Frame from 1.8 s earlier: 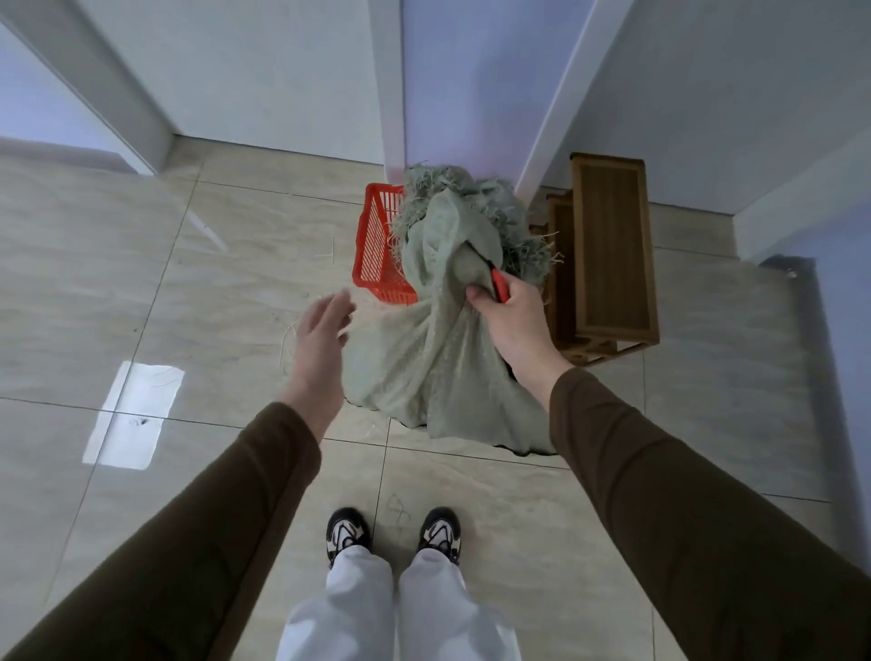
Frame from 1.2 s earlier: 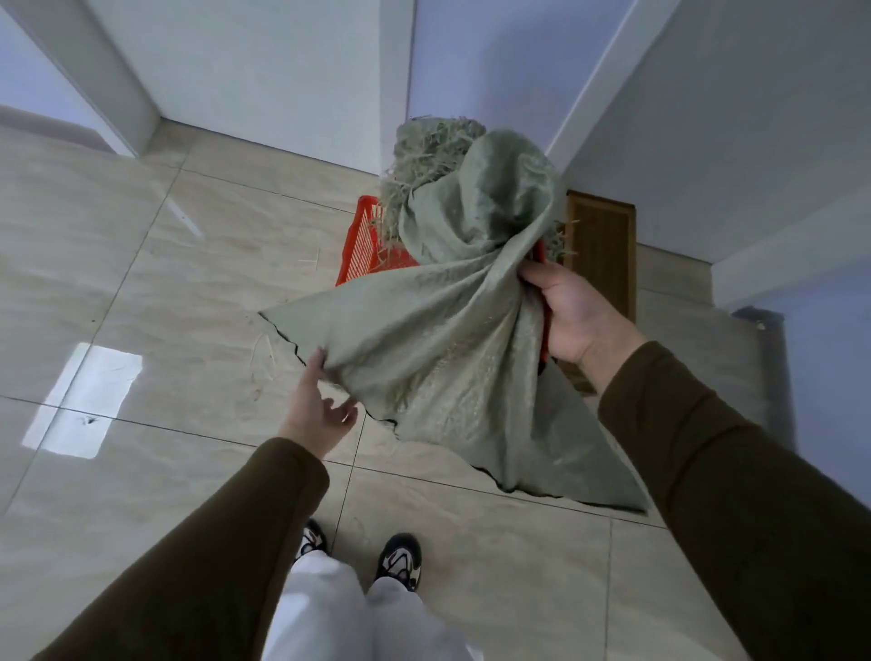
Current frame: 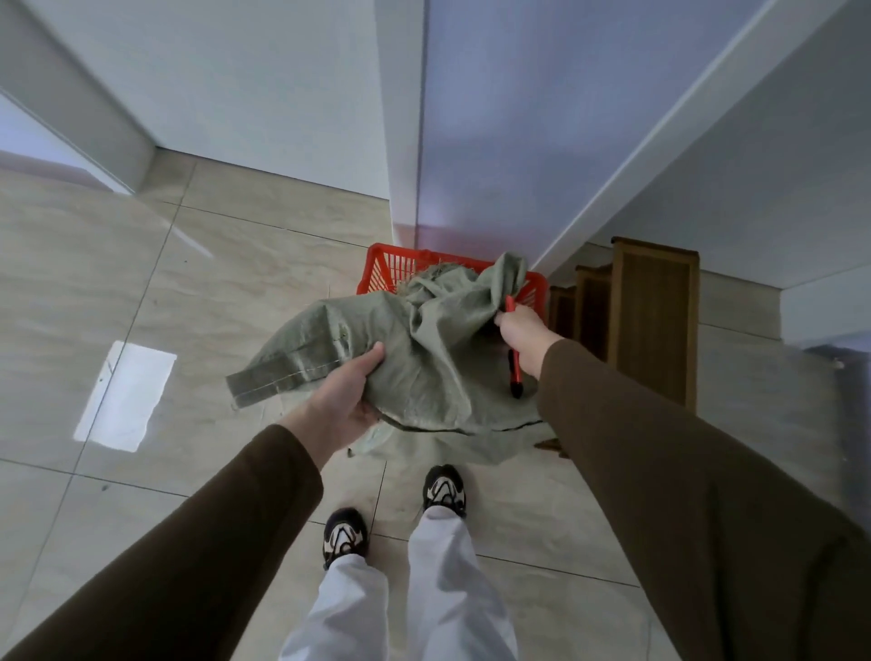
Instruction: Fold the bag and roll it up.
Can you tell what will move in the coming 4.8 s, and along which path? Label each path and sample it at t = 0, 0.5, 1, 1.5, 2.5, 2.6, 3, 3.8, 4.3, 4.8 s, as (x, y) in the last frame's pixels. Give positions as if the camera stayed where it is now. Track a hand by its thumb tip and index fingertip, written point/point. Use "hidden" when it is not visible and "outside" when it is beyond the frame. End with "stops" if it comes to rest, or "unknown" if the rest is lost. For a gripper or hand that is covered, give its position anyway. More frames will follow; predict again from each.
green woven sack: (415, 354) (453, 325) (440, 315) (468, 289) (538, 206) (530, 226) (589, 30) hidden hidden hidden
red utility knife: (513, 352) (537, 361) (556, 293) (649, 239) outside outside hidden hidden hidden hidden
left hand: (388, 346)/(395, 354) (423, 296)/(435, 298) (338, 270)/(306, 303) (348, 213)/(335, 231) outside (394, 3)/outside outside unknown
right hand: (499, 312)/(493, 310) (513, 382)/(529, 326) (539, 291)/(550, 292) (625, 232)/(623, 233) outside/(864, 46) outside/(818, 6) unknown

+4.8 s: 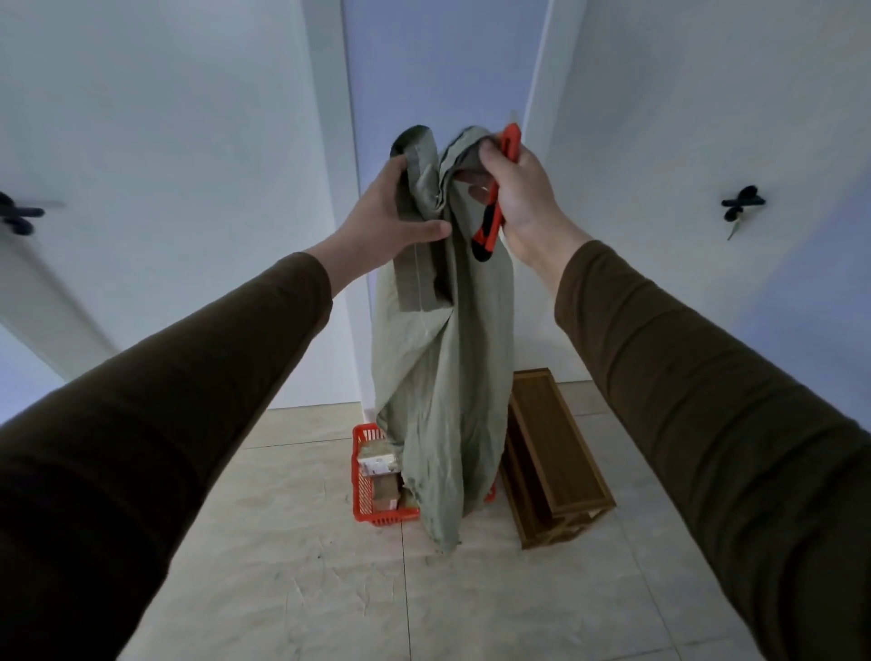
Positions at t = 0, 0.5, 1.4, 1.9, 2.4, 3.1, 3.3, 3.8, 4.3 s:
green woven sack: (444, 327) (488, 364) (491, 456) (457, 464) (444, 482) (438, 504) (438, 514) (432, 550) (440, 554)
red utility knife: (495, 194) (552, 202) (557, 300) (502, 352) (485, 363) (483, 392) (479, 393) (480, 398) (483, 433)
left hand: (448, 232)/(424, 173) (499, 249)/(442, 154) (452, 291)/(451, 276) (424, 297)/(435, 327) (455, 382)/(421, 302) (432, 399)/(422, 408) (425, 398)/(417, 419) (454, 497)/(451, 403) (447, 477)/(424, 472)
right hand: (481, 147)/(466, 150) (531, 147)/(517, 147) (531, 268)/(510, 256) (457, 389)/(464, 329) (438, 381)/(453, 378) (447, 429)/(446, 377) (444, 426)/(445, 392) (442, 412)/(451, 426) (448, 464)/(448, 427)

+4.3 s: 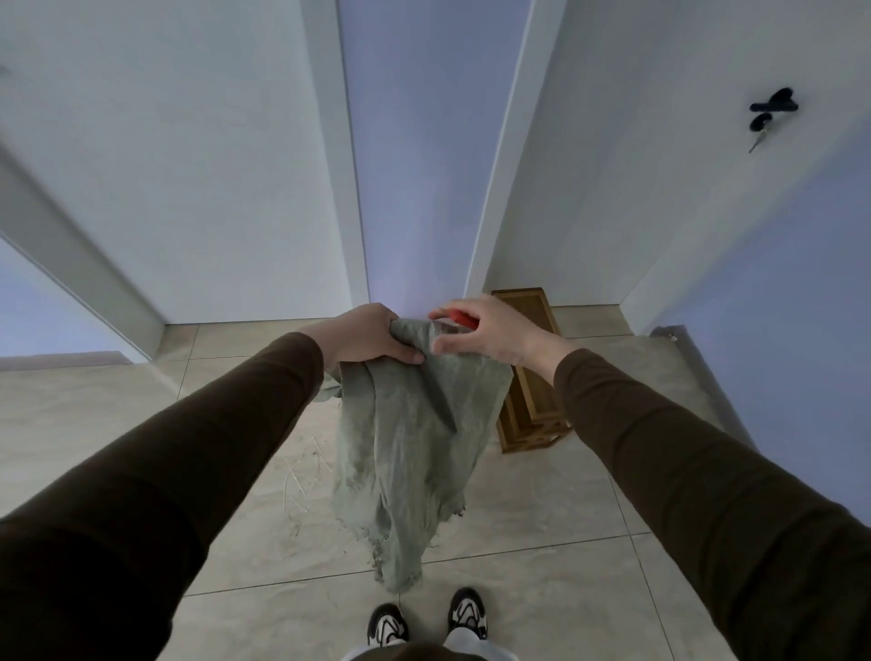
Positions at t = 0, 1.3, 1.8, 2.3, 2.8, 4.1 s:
green woven sack: (415, 429) (435, 376) (450, 377) (437, 381) stops
red utility knife: (463, 320) (466, 346) (486, 340) (494, 359) (495, 357) (510, 361)
left hand: (425, 363)/(403, 358) (436, 351)/(397, 334) (426, 344)/(416, 334) (440, 347)/(417, 347) (414, 345)/(425, 342) (426, 343)/(434, 363)
right hand: (425, 345)/(429, 316) (427, 344)/(449, 332) (452, 340)/(450, 342) (454, 351)/(466, 358) (450, 360)/(469, 349) (475, 353)/(472, 354)

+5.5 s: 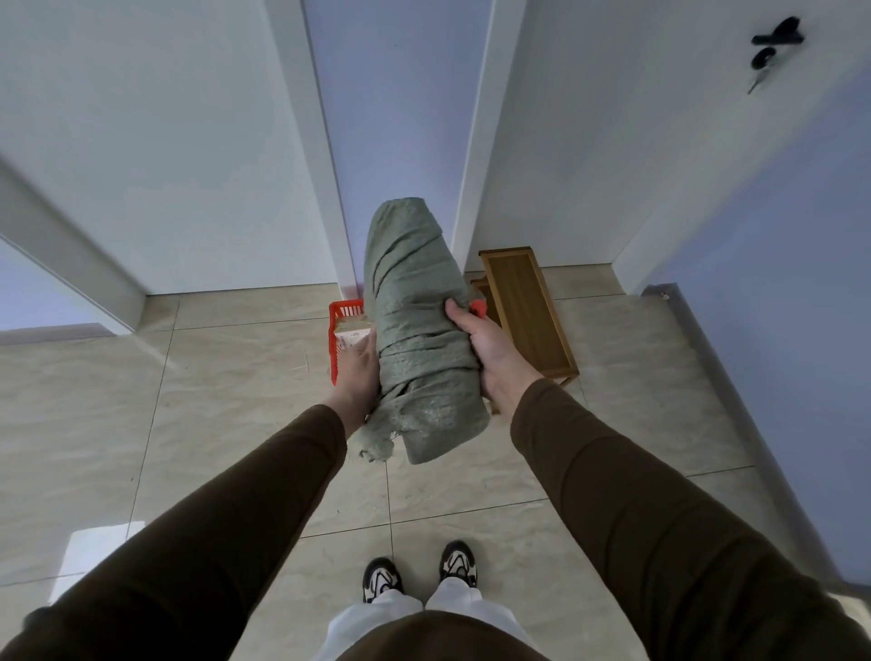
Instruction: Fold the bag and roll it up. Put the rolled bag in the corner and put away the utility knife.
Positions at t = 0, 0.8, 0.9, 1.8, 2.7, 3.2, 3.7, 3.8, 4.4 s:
green woven sack: (422, 334) (417, 341) (416, 343) (422, 346) (432, 356) (448, 359) (429, 365) (435, 370) (565, 395)
red utility knife: (478, 309) (472, 322) (468, 325) (488, 329) (465, 343) (504, 335) (488, 391) (494, 407) (604, 463)
left hand: (387, 332)/(403, 346) (376, 304)/(423, 332) (375, 304)/(418, 330) (380, 308)/(378, 333) (408, 323)/(430, 316) (411, 443)/(426, 345) (367, 355)/(384, 344) (380, 362)/(395, 350) (561, 366)/(555, 385)
right hand: (440, 302)/(436, 308) (437, 313)/(437, 324) (431, 315)/(436, 323) (439, 327)/(444, 325) (411, 342)/(461, 333) (463, 341)/(502, 328) (446, 369)/(467, 344) (452, 373)/(462, 354) (594, 404)/(586, 393)

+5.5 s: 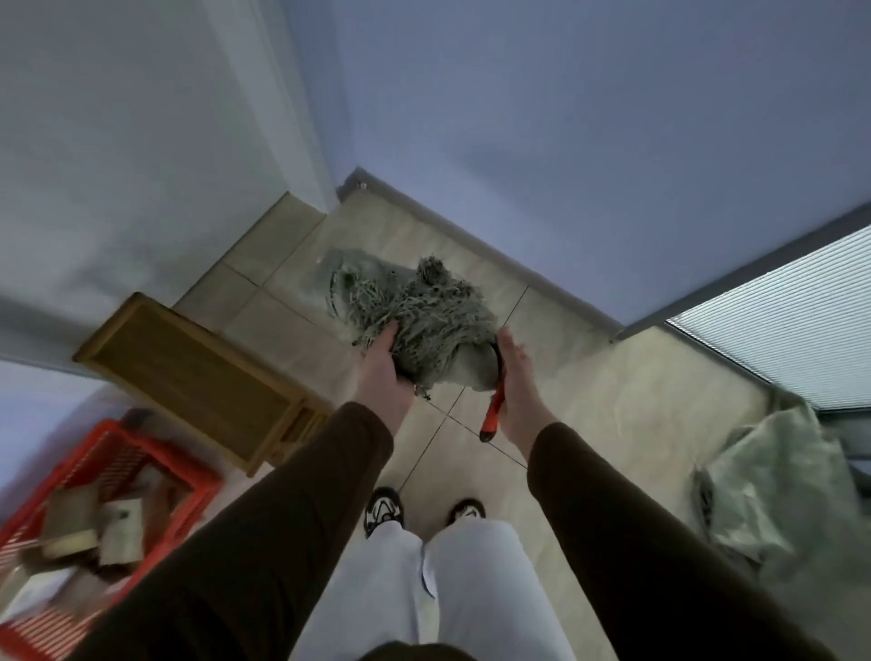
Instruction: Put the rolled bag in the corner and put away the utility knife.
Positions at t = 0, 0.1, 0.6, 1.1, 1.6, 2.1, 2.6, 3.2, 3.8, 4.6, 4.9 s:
green woven sack: (419, 318) (436, 310) (500, 281) (510, 281) (509, 286) (509, 288) (515, 283) stops
red utility knife: (494, 402) (504, 392) (559, 333) (553, 311) (546, 313) (542, 323) (550, 295) (519, 275) (342, 389) (188, 440) (202, 428)
left hand: (404, 320)/(400, 322) (431, 313)/(430, 312) (489, 281)/(483, 288) (500, 287)/(496, 287) (502, 289)/(496, 290) (505, 293)/(498, 297) (498, 282)/(481, 281) (471, 264)/(459, 271) (292, 403)/(292, 401) (179, 459)/(180, 462) (183, 453)/(178, 452)
right hand: (495, 325)/(493, 345) (507, 317)/(506, 337) (537, 301)/(541, 306) (537, 297)/(540, 301) (535, 305)/(538, 304) (538, 306)/(542, 303) (547, 290)/(541, 291) (509, 250)/(505, 246) (320, 348)/(315, 367) (185, 427)/(190, 431) (207, 417)/(211, 418)

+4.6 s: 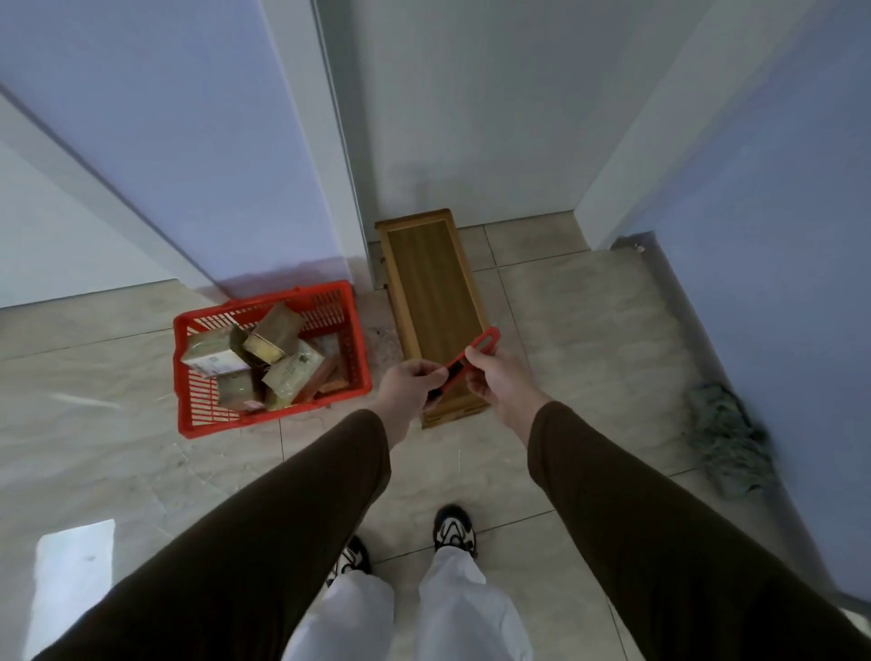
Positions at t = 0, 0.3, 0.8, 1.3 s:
left hand: (444, 372)/(445, 375) (421, 363)/(418, 359) (422, 367)/(419, 360) (414, 370)/(411, 367)

